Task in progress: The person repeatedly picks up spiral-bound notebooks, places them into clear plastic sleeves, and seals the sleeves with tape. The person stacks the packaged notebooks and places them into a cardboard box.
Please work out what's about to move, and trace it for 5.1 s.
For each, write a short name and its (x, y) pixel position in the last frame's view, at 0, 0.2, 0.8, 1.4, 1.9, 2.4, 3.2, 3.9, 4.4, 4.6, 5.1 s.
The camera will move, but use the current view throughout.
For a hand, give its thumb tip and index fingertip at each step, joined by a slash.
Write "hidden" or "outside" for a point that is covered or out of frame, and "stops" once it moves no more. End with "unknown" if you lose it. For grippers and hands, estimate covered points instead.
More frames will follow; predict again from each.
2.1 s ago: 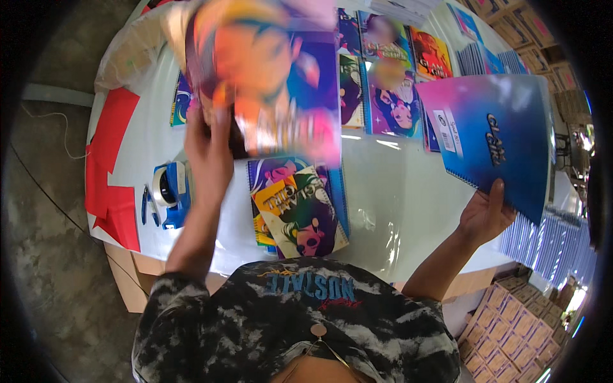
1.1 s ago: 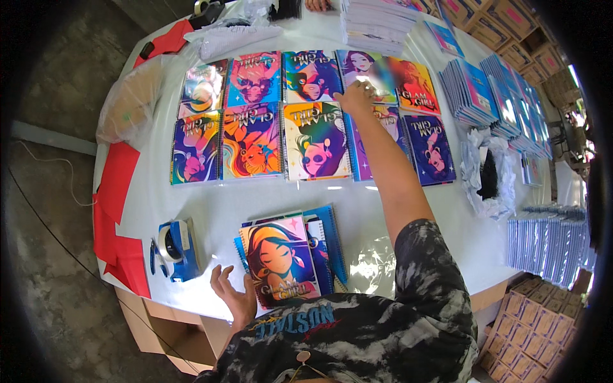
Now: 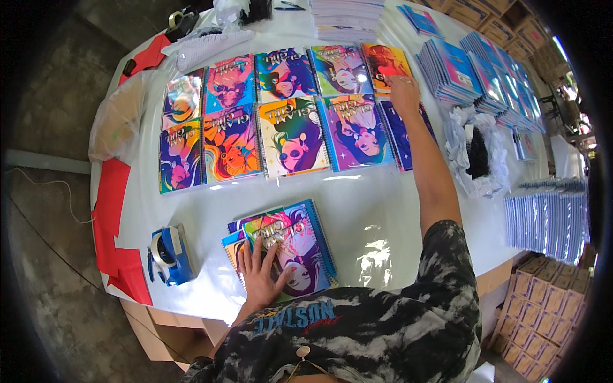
bundle of Glam Girl spiral notebooks: (281, 251) (281, 251) (281, 251) (284, 255) (282, 270) (290, 289) (283, 246) stops
clear plastic wrapping sheet: (356, 239) (356, 239) (356, 239) (356, 239) (356, 239) (356, 239) (356, 239) (291, 254) (297, 258) (298, 255) (292, 260)
green and lilac portrait notebook: (287, 254) (287, 254) (287, 254) (314, 249) (320, 256) hidden hidden hidden hidden hidden hidden
red-orange notebook with blue-pink back: (388, 67) (390, 67) (364, 87) (269, 270) (271, 283) (288, 311) (282, 249) (284, 243) stops
left hand: (291, 271)/(275, 247) (291, 269)/(276, 245) (285, 268)/(264, 244) (267, 263)/(234, 249) (263, 272)/(242, 250) (277, 315)/(243, 257) (271, 276)/(265, 264) (227, 252)/(215, 242) (224, 247)/(207, 239) (213, 256)/(214, 254) (210, 254)/(205, 252)
right hand: (394, 83)/(389, 80) (395, 87)/(390, 78) (389, 91)/(379, 78) (303, 236)/(324, 219) (299, 277)/(306, 249) (303, 313)/(334, 255) (299, 268)/(315, 254) (363, 238)/(369, 228) (368, 237)/(378, 227) (374, 237)/(387, 228) (378, 239)/(386, 224)

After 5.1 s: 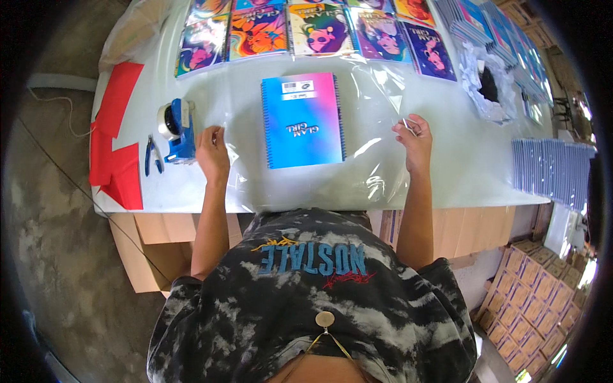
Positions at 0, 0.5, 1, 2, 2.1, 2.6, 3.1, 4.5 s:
bundle of Glam Girl spiral notebooks: (303, 121) (303, 121) (308, 123) (314, 117) (314, 116) (314, 116) (311, 118) (296, 114)
clear plastic wrapping sheet: (311, 136) (314, 134) (312, 127) (313, 129) (312, 127) (310, 127) (307, 126) (295, 121)
red-orange notebook with blue-pink back: (303, 121) (303, 121) (308, 123) (314, 117) (314, 116) (314, 116) (311, 118) hidden
left hand: (220, 129)/(215, 127) (260, 140)/(255, 147) (317, 142)/(306, 138) (332, 179)/(342, 159) (330, 195)/(340, 186) (174, 139)/(181, 142) (158, 152)/(163, 152) (233, 110)/(236, 91)
right hand: (401, 121)/(407, 113) (374, 124)/(377, 127) (319, 134)/(314, 134) (307, 137)/(306, 138) (310, 143)/(306, 142) (311, 140)/(299, 95) (311, 145)/(298, 95) (334, 99)/(341, 72)

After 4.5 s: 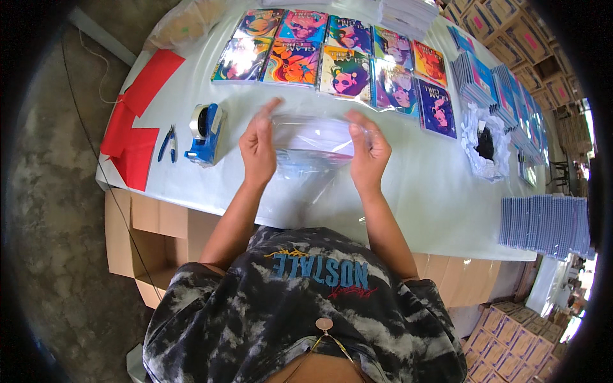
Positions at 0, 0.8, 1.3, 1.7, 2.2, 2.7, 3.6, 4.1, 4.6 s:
bundle of Glam Girl spiral notebooks: (312, 141) (310, 143) (310, 142) (316, 144) (310, 140) (313, 142) (291, 131) (308, 135) (308, 132)
clear plastic wrapping sheet: (312, 144) (310, 143) (311, 138) (317, 147) (308, 149) (309, 148) (291, 135) (309, 128) (310, 127)
left hand: (266, 120)/(270, 108) (328, 164)/(319, 127) (309, 95)/(311, 80) (311, 128)/(320, 116) (180, 136)/(165, 131) (179, 166)/(185, 169) (332, 182)/(343, 189) (285, 103)/(270, 112) (281, 150)/(256, 117)
right hand: (348, 131)/(358, 112) (318, 154)/(336, 127) (319, 155)/(308, 138) (322, 149)/(316, 134) (317, 153)/(315, 152) (322, 150)/(320, 153) (285, 146)/(299, 100) (327, 103)/(333, 100) (298, 173)/(297, 149)

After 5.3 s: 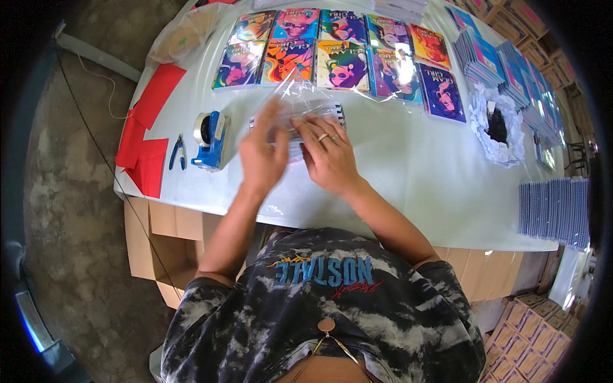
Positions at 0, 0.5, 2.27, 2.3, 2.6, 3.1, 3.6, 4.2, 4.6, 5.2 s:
bundle of Glam Girl spiral notebooks: (298, 129) (300, 127) (296, 130) (292, 131) (310, 178) (547, 190) hidden hidden hidden hidden
clear plastic wrapping sheet: (298, 122) (300, 122) (296, 130) (292, 131) (310, 178) (547, 190) hidden hidden hidden hidden
left hand: (280, 129)/(276, 102) (297, 113)/(298, 102) (305, 146)/(306, 166) (304, 148)/(304, 166) (267, 155)/(297, 168) (547, 149)/(540, 140) (589, 197)/(579, 187) (283, 165)/(258, 148) (276, 171)/(254, 152) (307, 60)/(294, 49)
right hand: (304, 145)/(296, 120) (308, 140)/(298, 123) (314, 152)/(295, 127) (313, 155)/(295, 129) (321, 200)/(293, 180) (459, 275)/(475, 281) (484, 289)/(494, 289) (362, 194)/(377, 169) (371, 188)/(386, 164) (443, 93)/(462, 91)

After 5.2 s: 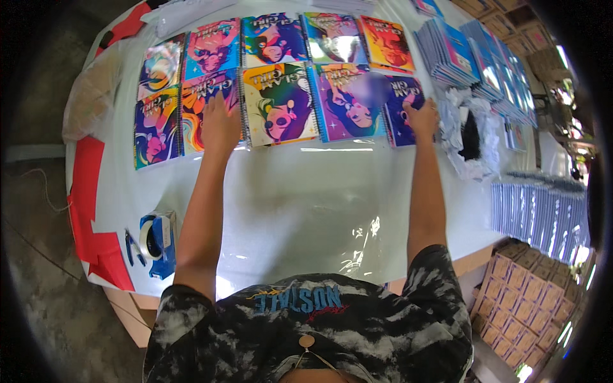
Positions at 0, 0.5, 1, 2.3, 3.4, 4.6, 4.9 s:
dark purple notebook with blue back: (406, 109) (415, 82) (284, 174) stops
orange ponytail-girl notebook: (211, 110) (210, 111) (268, 230) (264, 239) hidden hidden hidden
rainbow-haired purple portrait notebook: (157, 127) (157, 127) (157, 127) (155, 254) (266, 224) hidden hidden
lilac and turquoise portrait notebook: (349, 101) (349, 101) (349, 101) (325, 110) (303, 212) hidden hidden
cream and green sunglasses-girl notebook: (279, 104) (279, 104) (279, 104) (279, 104) (277, 99) (275, 224) (275, 224)
left hand: (237, 106)/(218, 92) (225, 98)/(208, 87) (231, 239)/(243, 225) (141, 248)/(132, 222) (247, 244)/(250, 232) (181, 64)/(170, 55) (174, 63)/(165, 50)
right hand: (408, 104)/(430, 99) (426, 112)/(437, 97) (349, 165)/(336, 154) (367, 131)/(375, 115) (279, 102)/(315, 69) (287, 47)/(309, 39) (285, 44)/(308, 26)

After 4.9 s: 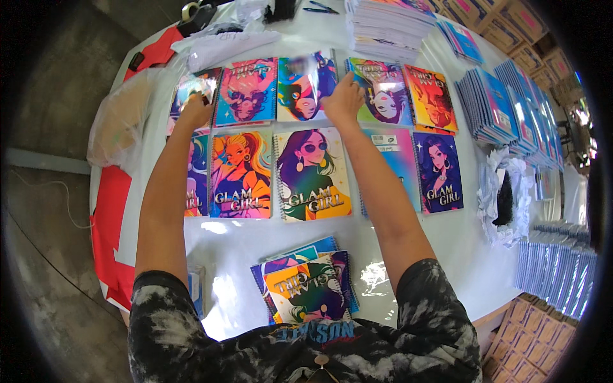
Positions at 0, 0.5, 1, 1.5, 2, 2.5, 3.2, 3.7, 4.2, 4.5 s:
blue multicolored portrait notebook: (308, 86) (356, 98) (352, 101) (353, 104) (346, 100) (397, 115) (415, 302) (319, 286) stops
notebook with orange-headband woman cover: (193, 99) (199, 100) (194, 93) (229, 85) (230, 71) (301, 282) hidden hidden hidden hidden
pink and cyan portrait notebook: (246, 91) (246, 91) (246, 91) (262, 77) (244, 86) (303, 324) (298, 293) hidden hidden hidden
red-orange notebook with blue-pink back: (430, 99) (430, 99) (430, 99) (430, 99) (430, 99) (430, 99) (430, 99) (430, 99) (441, 99) (395, 242)
left hand: (208, 102)/(198, 86) (219, 103)/(194, 97) (212, 98)/(199, 87) (276, 95)/(249, 80) (228, 78)/(223, 86) (264, 304)/(269, 302) (259, 296)/(271, 298) (313, 304)/(310, 285) (315, 306)/(310, 285) (280, 306)/(258, 286)
right hand: (327, 95)/(351, 75) (373, 109)/(383, 108) (372, 113)/(379, 103) (373, 113)/(380, 102) (373, 108)/(389, 98) (445, 125)/(443, 109) (443, 339)/(447, 326) (381, 235)/(387, 228) (451, 108)/(460, 108) (357, 303)/(362, 284)

